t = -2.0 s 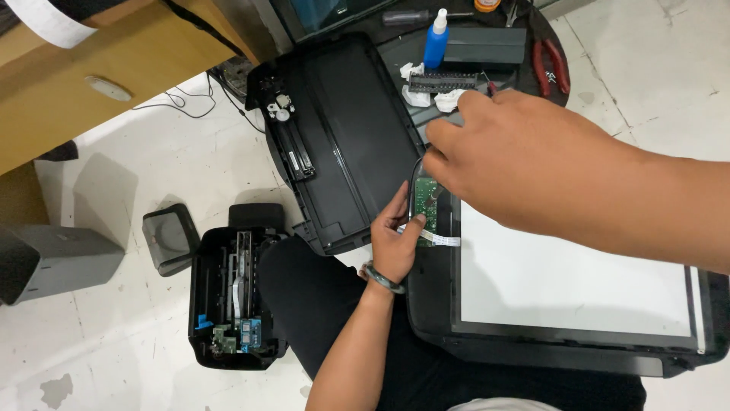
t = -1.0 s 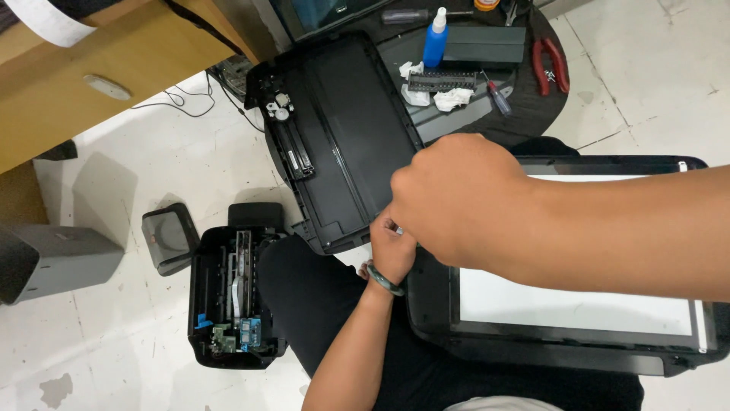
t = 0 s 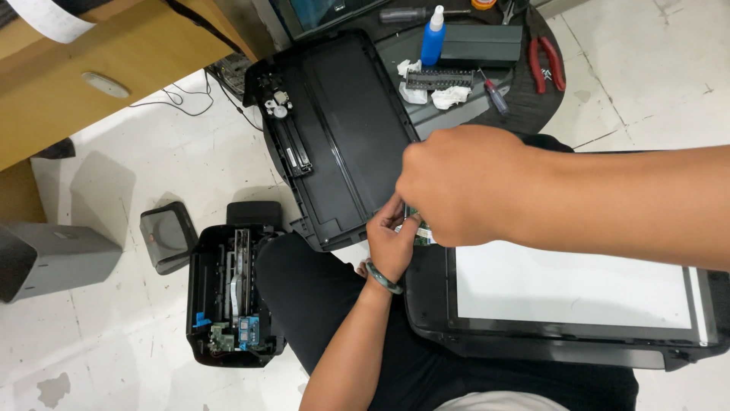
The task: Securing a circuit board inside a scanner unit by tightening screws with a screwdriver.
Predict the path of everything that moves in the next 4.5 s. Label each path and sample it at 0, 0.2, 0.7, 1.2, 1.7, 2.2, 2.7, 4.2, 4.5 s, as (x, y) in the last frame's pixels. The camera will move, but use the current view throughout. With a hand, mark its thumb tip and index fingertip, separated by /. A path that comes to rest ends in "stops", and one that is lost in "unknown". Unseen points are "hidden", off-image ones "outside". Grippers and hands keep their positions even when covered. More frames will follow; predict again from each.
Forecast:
black scanner unit with glass and green circuit board: (565, 260) (569, 260) (571, 283) (566, 260) (567, 260) (568, 261) (567, 272) (564, 262) (569, 259)
left hand: (419, 218)/(405, 188) (417, 220)/(405, 185) (416, 217)/(413, 223) (420, 217)/(416, 208) (422, 210)/(417, 196) (422, 207)/(420, 194) (413, 209)/(415, 197) (415, 206)/(415, 190) (416, 209)/(416, 197)
right hand: (457, 209)/(457, 206) (454, 202)/(468, 199) (432, 219)/(445, 222) (420, 206)/(445, 208) (427, 201)/(443, 203) (445, 210)/(449, 212) (417, 194)/(437, 211) (432, 206)/(436, 202) (435, 211)/(444, 214)

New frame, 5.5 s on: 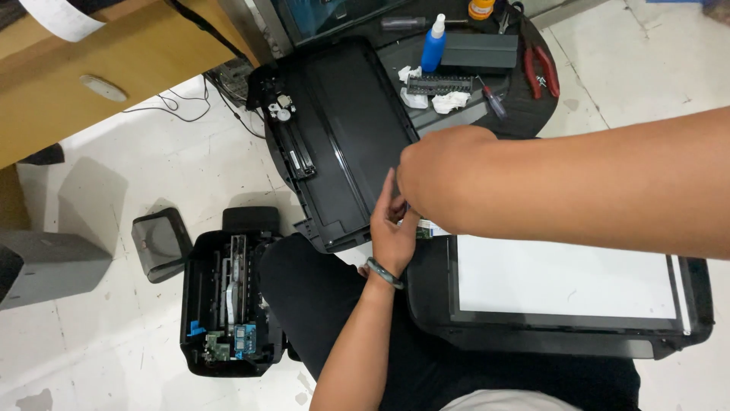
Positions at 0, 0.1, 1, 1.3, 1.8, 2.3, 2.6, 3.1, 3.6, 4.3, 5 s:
black-handled screwdriver: hidden hidden (451, 182) (448, 192) (466, 173) (456, 185) (452, 202) (446, 196) (440, 205) (456, 181) (497, 171)
left hand: (419, 206)/(389, 171) (423, 206)/(404, 173) (442, 218)/(416, 177) (434, 214)/(430, 193) (433, 208)/(432, 195) (431, 209)/(427, 184) (432, 213)/(430, 200) (435, 207)/(431, 194) (431, 209)/(432, 197) (425, 218)/(417, 185) (426, 216)/(420, 180)
right hand: (458, 209)/(456, 192) (447, 168)/(457, 186) (453, 197)/(428, 169) (442, 217)/(440, 184) (446, 201)/(435, 165) (439, 211)/(452, 178) (434, 232)/(444, 188) (458, 200)/(413, 194) (436, 233)/(414, 198) (431, 206)/(466, 182) (452, 176)/(500, 162)

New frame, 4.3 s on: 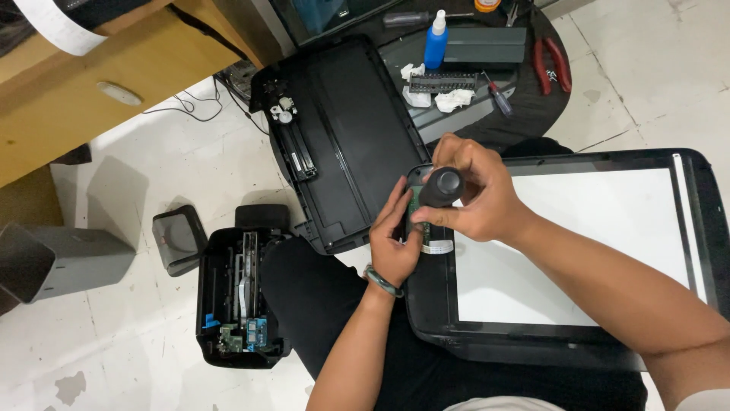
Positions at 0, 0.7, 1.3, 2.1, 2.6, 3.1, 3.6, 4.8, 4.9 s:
black-handled screwdriver: (441, 188) (481, 180) (435, 36) (389, 62) (386, 64) (386, 72) (444, 223) (449, 188) (446, 187)
black scanner unit with glass and green circuit board: (563, 257) (565, 261) (560, 263) (534, 256) (533, 257) (541, 258) (571, 268) stops
left hand: (420, 221)/(411, 188) (421, 219)/(413, 183) (416, 221)/(406, 189) (415, 228)/(411, 202) (416, 231)/(413, 203) (405, 229)/(415, 198) (382, 207)/(408, 186) (419, 231)/(409, 178) (418, 240)/(411, 177)
right hand: (416, 215)/(452, 189) (435, 184)/(483, 170) (438, 60)/(442, 43) (414, 74)/(405, 63) (411, 72)/(402, 65) (403, 86)/(402, 72) (453, 230)/(434, 221) (450, 196)/(443, 186) (446, 193)/(442, 184)

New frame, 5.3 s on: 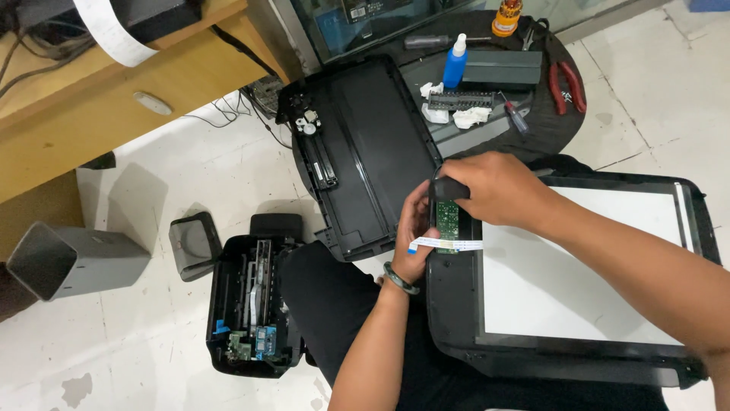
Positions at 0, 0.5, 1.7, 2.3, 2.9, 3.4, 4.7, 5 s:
black-handled screwdriver: (449, 190) (435, 194) (507, 127) (490, 131) (490, 139) (509, 132) (476, 167) (476, 168)
black scanner unit with glass and green circuit board: (578, 274) (574, 274) (578, 276) (550, 267) (542, 265) (567, 272) (560, 272) (560, 273)
left hand: (438, 233)/(427, 181) (437, 223)/(427, 183) (436, 222)/(429, 191) (432, 223)/(426, 203) (428, 221)/(424, 202) (427, 222)/(424, 196) (425, 220)/(429, 202) (426, 221)/(431, 203)
right hand: (456, 191)/(437, 174) (453, 190)/(419, 165) (466, 157)/(484, 117) (500, 149)/(469, 110) (493, 161)/(465, 121) (570, 88)/(470, 120) (521, 131)/(443, 166) (518, 133)/(442, 166)

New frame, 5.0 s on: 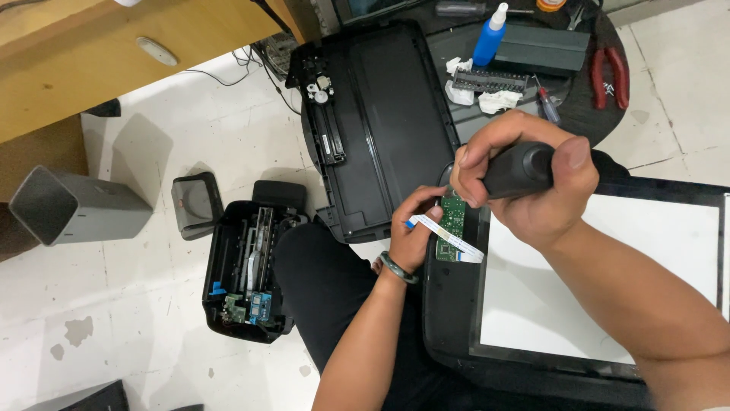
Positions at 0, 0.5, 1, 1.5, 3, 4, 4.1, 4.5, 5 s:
black-handled screwdriver: (516, 172) (502, 169) (476, 171) (464, 177) (496, 187) (461, 191) (459, 191) (464, 189) (478, 195)
black scanner unit with glass and green circuit board: (579, 285) (587, 292) (596, 287) (598, 287) (600, 285) (597, 281) (596, 280) (600, 282) (602, 283)
white ribbon cable with blue tip: (446, 236) (446, 236) (446, 240) (441, 242) (415, 230) (425, 231) stops
left hand: (440, 212)/(447, 194) (442, 208)/(445, 194) (444, 214)/(446, 200) (438, 216)/(439, 207) (435, 228)/(444, 204) (432, 225)/(435, 221) (432, 225)/(434, 222) (438, 220)/(444, 211) (438, 225)/(445, 211)
right hand: (579, 138)/(473, 164) (570, 132)/(457, 154) (511, 155)/(441, 146) (486, 173)/(433, 160) (465, 240)/(459, 203) (465, 231)/(418, 200) (467, 230)/(419, 202) (483, 235)/(427, 188) (457, 228)/(440, 159)

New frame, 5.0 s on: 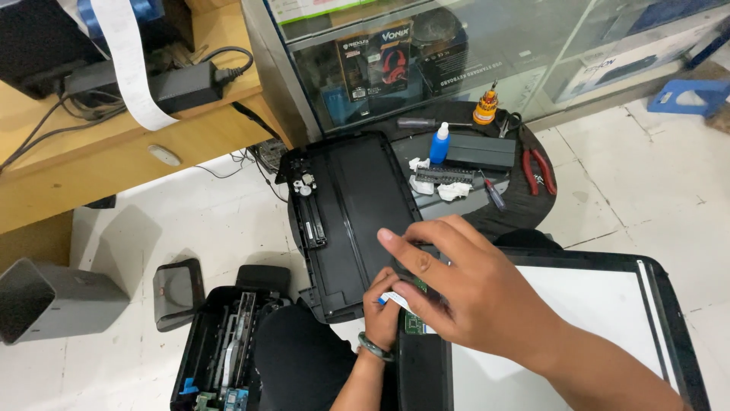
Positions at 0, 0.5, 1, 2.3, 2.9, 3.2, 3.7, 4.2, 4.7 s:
black-handled screwdriver: (411, 263) (411, 283) (415, 263) (398, 276) (424, 258) (404, 257) (407, 272) (407, 280) (410, 271)
white ribbon cable with blue tip: (396, 299) (388, 300) (413, 311) stops
right hand: (399, 290)/(379, 238) (401, 305)/(405, 267) (394, 302)/(374, 266) (440, 296)/(378, 257) (398, 272)/(417, 229) (411, 274)/(387, 238) (421, 290)/(386, 255) (428, 300)/(377, 258) (411, 309)/(387, 239)

